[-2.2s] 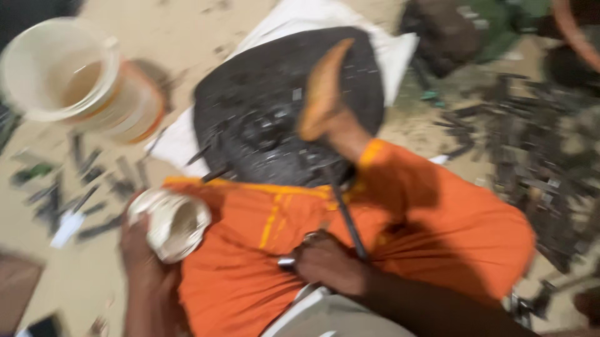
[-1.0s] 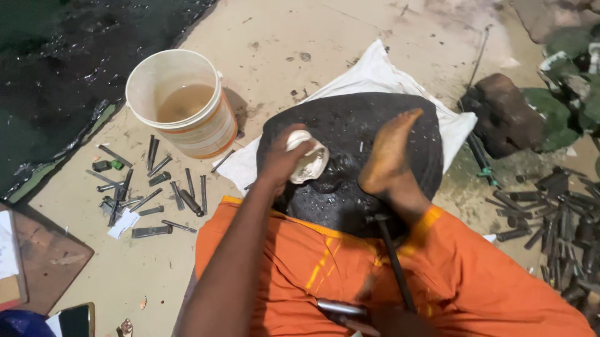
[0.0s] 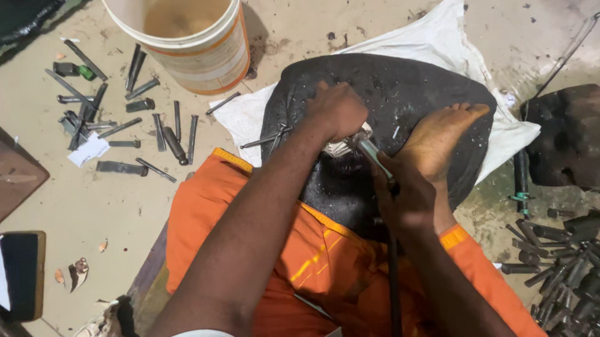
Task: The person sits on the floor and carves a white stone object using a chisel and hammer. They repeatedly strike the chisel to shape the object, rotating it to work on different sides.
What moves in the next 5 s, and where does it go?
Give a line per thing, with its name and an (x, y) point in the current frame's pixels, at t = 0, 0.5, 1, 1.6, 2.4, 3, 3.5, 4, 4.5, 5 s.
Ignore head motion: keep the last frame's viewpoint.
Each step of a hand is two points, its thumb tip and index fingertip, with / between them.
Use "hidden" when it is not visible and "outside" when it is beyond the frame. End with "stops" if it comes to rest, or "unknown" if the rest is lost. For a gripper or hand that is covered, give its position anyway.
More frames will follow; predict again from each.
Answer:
white bell-shaped ornament: (349, 140) (357, 141) (362, 137) (365, 134) (364, 135) (365, 135) (366, 137) (372, 137) stops
left hand: (358, 111)/(354, 114) (362, 115)/(359, 117) (368, 113)/(367, 116) (372, 117)/(367, 117) (372, 112)/(370, 113) (373, 119)/(369, 123) (377, 116)/(373, 120) (375, 115)/(373, 109) stops
right hand: (374, 169)/(378, 155) (372, 170)/(372, 155) (375, 172)/(376, 154) (384, 170)/(383, 155) (383, 174)/(381, 156) (379, 179)/(376, 158) (383, 179)/(379, 156) (382, 175)/(376, 154) stops

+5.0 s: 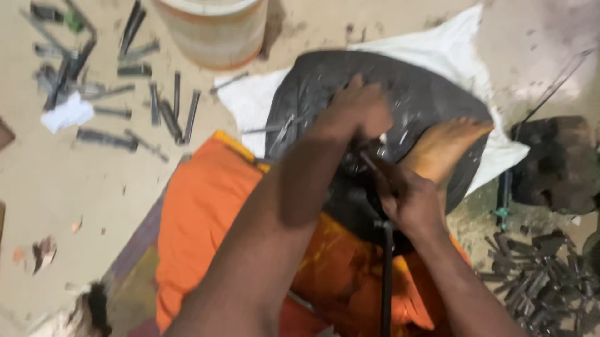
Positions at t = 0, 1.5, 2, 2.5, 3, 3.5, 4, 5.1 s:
white bell-shaped ornament: (377, 139) (375, 142) (377, 143) (368, 137) (359, 136) (367, 136) (365, 142) (377, 143)
left hand: (383, 118)/(379, 110) (384, 119)/(382, 112) (389, 119)/(385, 108) (375, 125)/(372, 125) (372, 121)/(373, 125) (378, 123)/(370, 124) (377, 130)/(369, 132) (387, 121)/(383, 112)
right hand: (383, 177)/(379, 155) (377, 176)/(376, 155) (377, 175)/(378, 152) (372, 179)/(373, 159) (368, 181)/(367, 161) (373, 176)/(376, 153) (372, 172)/(375, 151) (379, 179)/(379, 156)

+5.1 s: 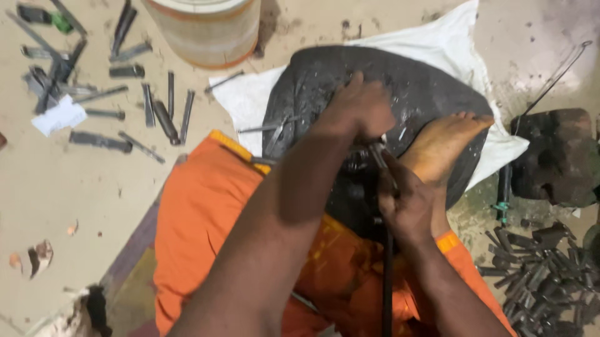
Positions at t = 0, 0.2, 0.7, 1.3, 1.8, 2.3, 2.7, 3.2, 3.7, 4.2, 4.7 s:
white bell-shaped ornament: (375, 139) (375, 139) (376, 136) (340, 118) (332, 244) (307, 314) outside outside outside outside outside
shiny steel punch: (381, 162) (381, 161) (367, 159) (332, 234) (327, 223) (337, 238) (367, 267) stops
left hand: (385, 117)/(380, 108) (386, 117)/(383, 103) (380, 118)/(379, 108) (349, 123)/(338, 75) (305, 264)/(347, 163) outside/(374, 260) outside/(393, 284) (305, 317)/(376, 282) (301, 327)/(374, 284) (309, 316)/(377, 284) (314, 296)/(377, 280)
right hand: (378, 177)/(378, 153) (378, 179)/(378, 154) (371, 170)/(371, 146) (326, 261)/(337, 244) (328, 248)/(336, 224) (345, 269)/(351, 236) outside/(401, 306) outside/(384, 303) outside/(371, 298) outside/(373, 298) (397, 331)/(371, 285)

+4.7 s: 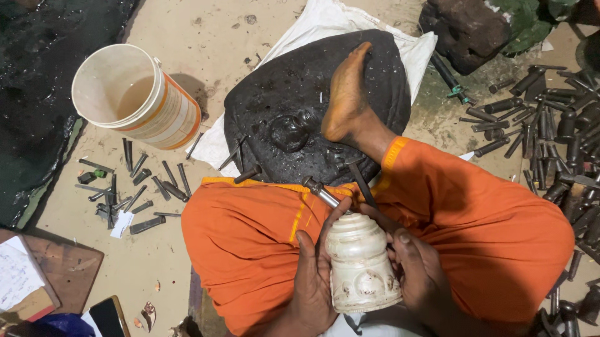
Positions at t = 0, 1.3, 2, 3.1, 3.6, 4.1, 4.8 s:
white bell-shaped ornament: (361, 263) (354, 248) (358, 252) (361, 254) (363, 249) (367, 251) (335, 258)
left hand: (296, 233)/(350, 203) (333, 267)/(312, 208) (350, 276)/(329, 210) (334, 261)/(329, 211) (332, 260)/(329, 210) (364, 329)/(350, 223) (354, 294)/(314, 217)
right hand: (400, 234)/(369, 214) (373, 292)/(367, 213) (399, 280)/(365, 214) (412, 250)/(357, 219) (402, 286)/(385, 214) (393, 310)/(402, 221) (375, 304)/(394, 254)

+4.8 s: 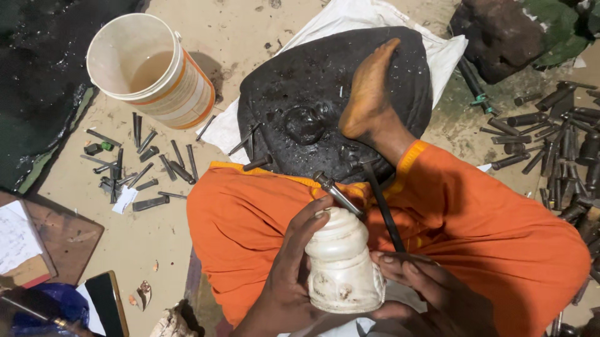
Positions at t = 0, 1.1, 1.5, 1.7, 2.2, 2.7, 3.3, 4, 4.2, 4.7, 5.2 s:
white bell-shaped ornament: (341, 260) (367, 253) (380, 254) (383, 254) (378, 263) (372, 267) (365, 275) (361, 278) (363, 278) (363, 273) (362, 271)
left hand: (357, 299)/(326, 216) (386, 322)/(347, 209) (402, 313)/(361, 212) (402, 311)/(370, 219) (391, 315)/(356, 226) (375, 328)/(337, 231) (365, 324)/(324, 236) (367, 307)/(339, 240) (370, 303)/(343, 245) (364, 288)/(338, 230) (390, 302)/(336, 230)
right hand: (377, 311)/(405, 263) (406, 270)/(402, 241) (411, 272)/(405, 242) (409, 273)/(399, 243) (416, 269)/(413, 248) (418, 270)/(398, 256) (417, 291)/(410, 271) (409, 310)/(410, 287) (418, 303)/(411, 281) (424, 293)/(412, 274) (415, 289)/(406, 268)

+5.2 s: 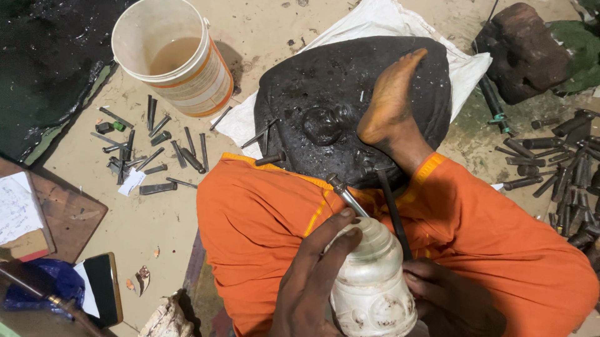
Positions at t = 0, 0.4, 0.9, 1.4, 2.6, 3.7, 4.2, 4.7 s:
white bell-shaped ornament: (370, 278) (373, 281) (372, 283) (365, 278) (372, 289) (353, 269) (351, 256) (358, 279)
left hand: (401, 312)/(353, 235) (376, 285)/(356, 245) (371, 291)/(354, 246) (404, 331)/(342, 223) (378, 323)/(369, 243) (339, 294)/(362, 258) (374, 313)/(366, 242) (371, 304)/(353, 252)
right hand: (419, 301)/(412, 279) (419, 306)/(414, 283) (416, 305)/(414, 282) (408, 307)/(409, 281) (405, 270)/(403, 254) (390, 258)/(383, 244) (398, 292)/(390, 267) (402, 296)/(397, 283)

